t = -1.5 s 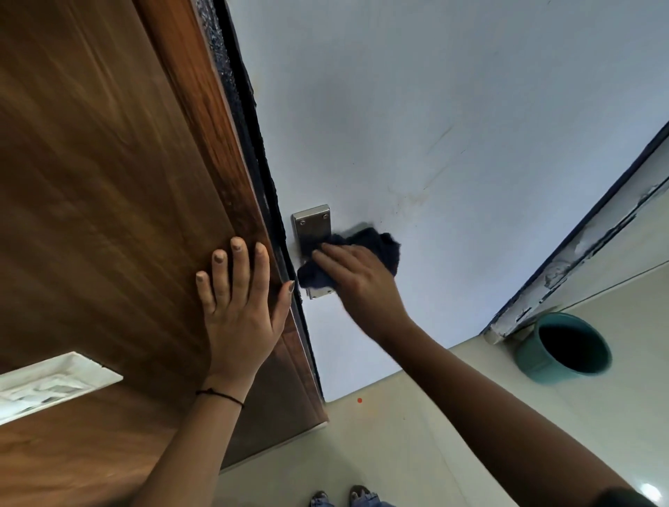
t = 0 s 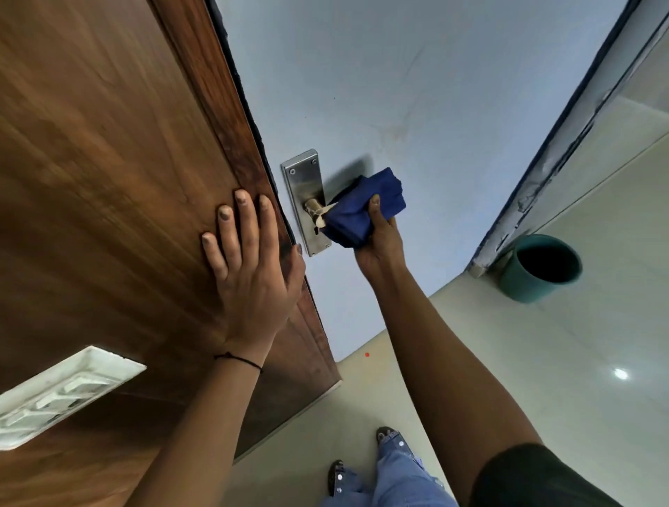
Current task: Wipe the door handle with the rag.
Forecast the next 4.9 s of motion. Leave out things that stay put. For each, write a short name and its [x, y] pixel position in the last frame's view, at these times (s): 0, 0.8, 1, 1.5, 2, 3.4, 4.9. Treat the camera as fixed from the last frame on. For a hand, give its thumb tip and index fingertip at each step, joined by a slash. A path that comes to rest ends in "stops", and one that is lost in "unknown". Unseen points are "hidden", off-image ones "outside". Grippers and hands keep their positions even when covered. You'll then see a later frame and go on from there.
dark blue rag: [363, 208] [355, 210] [338, 217] [331, 218] [354, 229] [323, 216] [351, 226]
right hand: [368, 201]/[364, 198] [362, 211]/[344, 211] [349, 221]/[338, 214] [333, 212]/[327, 215] [359, 239]/[356, 233] [321, 233]/[316, 205] [350, 229]/[330, 229]

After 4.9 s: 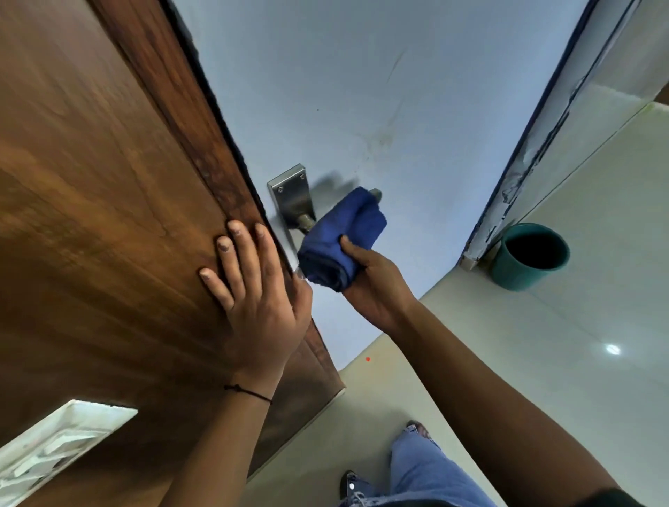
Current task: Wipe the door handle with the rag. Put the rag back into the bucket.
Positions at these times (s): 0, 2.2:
dark blue rag: [341, 238] [513, 263]
left hand: [286, 268]/[246, 223] [512, 264]/[509, 265]
right hand: [340, 243]/[319, 243] [523, 264]/[520, 267]

